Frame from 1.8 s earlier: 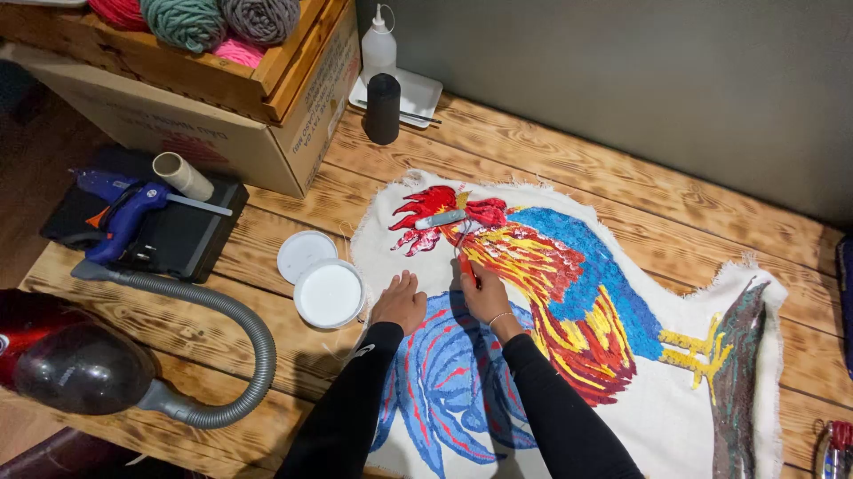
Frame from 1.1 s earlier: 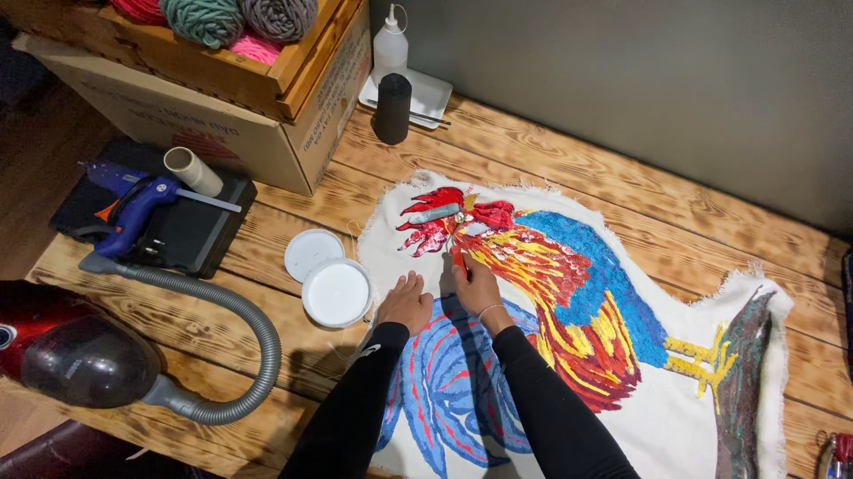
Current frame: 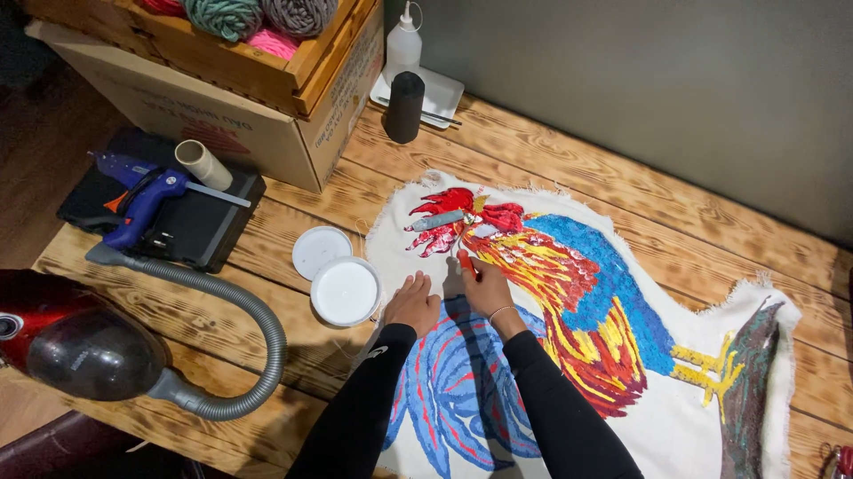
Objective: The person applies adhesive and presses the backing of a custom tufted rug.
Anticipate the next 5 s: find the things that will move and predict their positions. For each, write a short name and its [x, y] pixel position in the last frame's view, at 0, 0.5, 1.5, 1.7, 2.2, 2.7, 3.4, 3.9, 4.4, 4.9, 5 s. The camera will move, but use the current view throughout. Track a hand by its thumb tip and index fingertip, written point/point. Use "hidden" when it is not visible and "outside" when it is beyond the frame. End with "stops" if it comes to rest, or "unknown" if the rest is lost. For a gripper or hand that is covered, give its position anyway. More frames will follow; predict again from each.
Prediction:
small paint roller with red handle: [440, 220] [461, 221] [458, 219] [463, 221] [459, 212] [479, 223] [464, 217] [462, 222] [476, 215] [467, 223] [461, 228]
right hand: [464, 268]/[464, 268] [487, 269]/[486, 272] [478, 274]/[480, 268] [485, 279]/[487, 272] [481, 267]/[483, 266] [504, 276]/[503, 269] [495, 285]/[499, 258] [495, 285]/[500, 260] [509, 280]/[516, 255] [505, 287]/[510, 263] [499, 287]/[502, 267]

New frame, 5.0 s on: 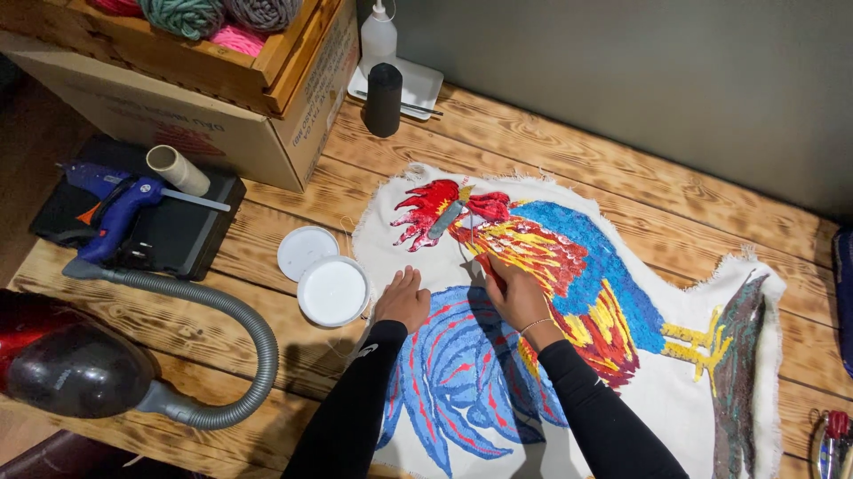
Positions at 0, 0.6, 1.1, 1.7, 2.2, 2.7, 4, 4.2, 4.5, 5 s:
small paint roller with red handle: [445, 221] [448, 223] [452, 215] [454, 224] [445, 231] [441, 235] [430, 237] [416, 225] [428, 238] [424, 235]
right hand: [487, 278]/[490, 258] [493, 281]/[495, 258] [494, 276]/[498, 252] [483, 277]/[484, 273] [487, 279]/[484, 271] [494, 275]/[489, 260] [488, 275]/[482, 260] [467, 265]/[465, 256] [482, 274]/[479, 262] [479, 271]/[476, 261]

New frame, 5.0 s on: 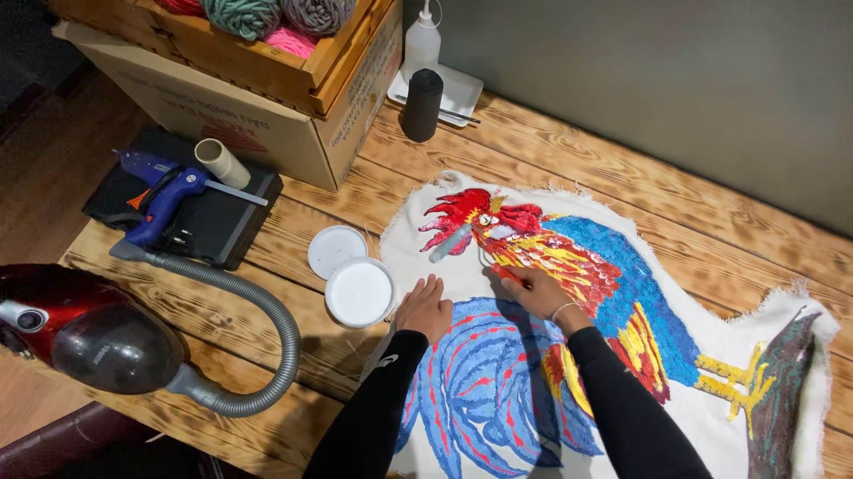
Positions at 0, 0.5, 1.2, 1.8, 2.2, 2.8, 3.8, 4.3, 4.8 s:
small paint roller with red handle: [450, 242] [445, 239] [442, 233] [441, 230] [456, 250] [386, 254] [392, 273] [423, 256] [567, 269]
left hand: [443, 300]/[437, 279] [442, 302]/[436, 280] [441, 303]/[435, 281] [441, 303]/[435, 282] [441, 303]/[435, 282] [436, 329]/[435, 307] [413, 353]/[417, 338] [426, 351]/[430, 345] [483, 313]/[480, 301]
right hand: [504, 283]/[501, 272] [495, 278]/[495, 269] [491, 272]/[492, 265] [485, 270]/[488, 263] [506, 289]/[504, 285] [459, 324]/[454, 291] [458, 348]/[450, 358] [492, 352]/[456, 349] [588, 348]/[578, 362]

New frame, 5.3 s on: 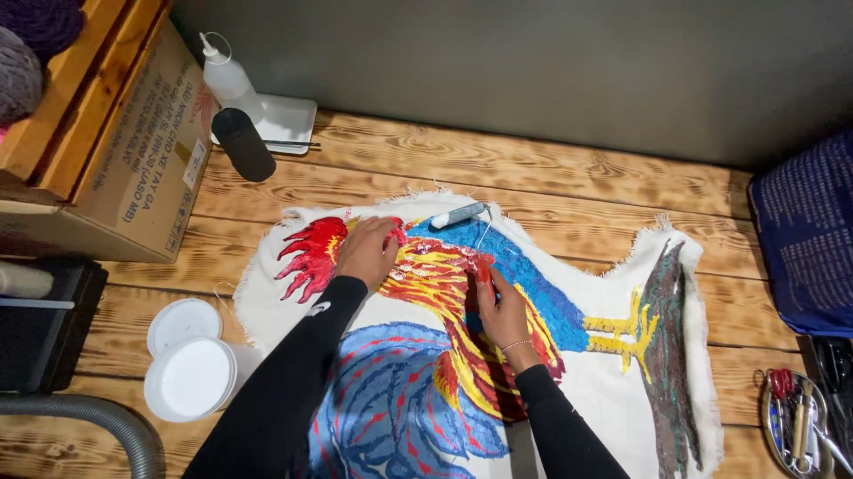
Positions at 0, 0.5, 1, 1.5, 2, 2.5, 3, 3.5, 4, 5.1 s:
small paint roller with red handle: [458, 214] [458, 209] [468, 206] [480, 210] [502, 224] [478, 228] [485, 245] [477, 251] [485, 249] [473, 268]
left hand: [394, 239]/[393, 224] [397, 223]/[405, 214] [398, 227]/[404, 207] [396, 231]/[402, 209] [391, 238]/[398, 214] [392, 248]/[396, 222] [376, 289]/[379, 261] [355, 315]/[355, 292] [332, 322]/[322, 323] [341, 328]/[313, 314]
right hand: [481, 284]/[491, 268] [481, 276]/[490, 258] [489, 274]/[497, 257] [500, 278]/[511, 261] [520, 291]/[532, 277] [498, 296]/[506, 277] [504, 313]/[511, 297] [496, 313]/[499, 300] [503, 308]/[494, 305] [499, 324]/[501, 307]

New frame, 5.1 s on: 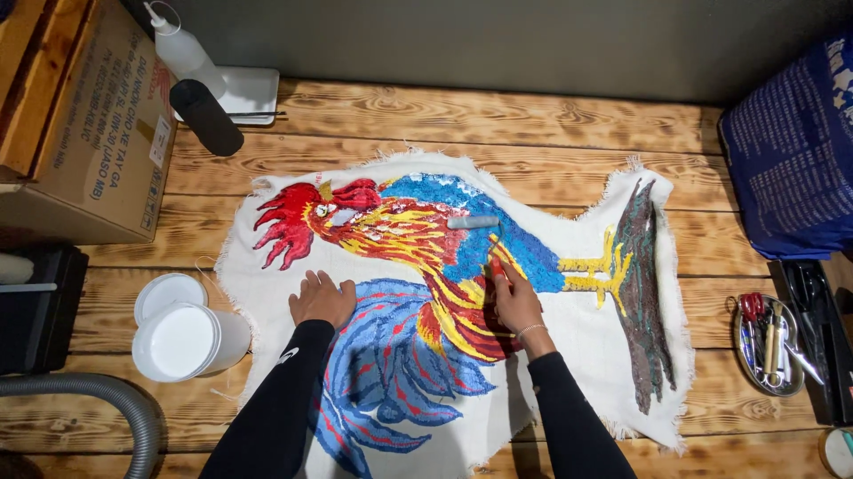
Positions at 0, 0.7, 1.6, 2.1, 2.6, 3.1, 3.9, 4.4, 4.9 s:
small paint roller with red handle: [473, 222] [463, 211] [479, 218] [420, 219] [407, 221] [399, 219] [415, 228] [389, 206] [377, 202]
right hand: [499, 275]/[501, 260] [530, 218]/[531, 233] [528, 194]/[549, 203] [477, 201]/[488, 210] [466, 219]/[480, 232] [457, 228]/[477, 249] [470, 241]/[491, 267] [437, 229]/[452, 252] [429, 226]/[447, 237]

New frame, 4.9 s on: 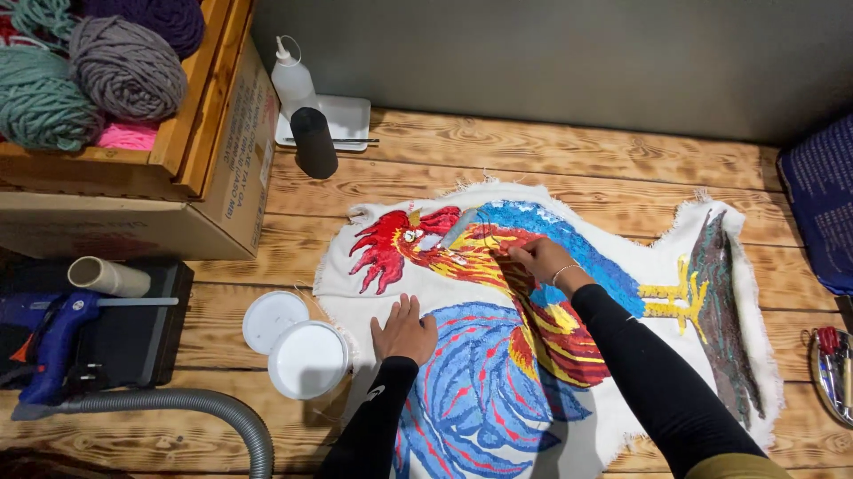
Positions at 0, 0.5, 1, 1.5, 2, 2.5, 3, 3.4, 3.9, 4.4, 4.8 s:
small paint roller with red handle: [460, 228] [450, 234] [457, 241] [464, 252] [472, 252] [367, 303] [315, 370] [336, 330] [355, 307] [521, 240] [539, 217]
left hand: [427, 319]/[410, 297] [427, 318]/[411, 298] [427, 319]/[412, 298] [426, 320]/[412, 299] [418, 329]/[411, 307] [421, 345]/[407, 319] [411, 369]/[396, 338] [414, 371]/[401, 344] [412, 369]/[398, 344] [439, 341]/[427, 315] [437, 316]/[423, 300]
right hand: [515, 252]/[528, 263] [512, 242]/[530, 256] [515, 240]/[532, 251] [521, 255]/[543, 271] [528, 275]/[542, 295] [463, 349]/[461, 338] [409, 400]/[411, 382] [430, 374]/[429, 391] [452, 367]/[435, 398] [542, 308]/[530, 322] [550, 278]/[541, 291]

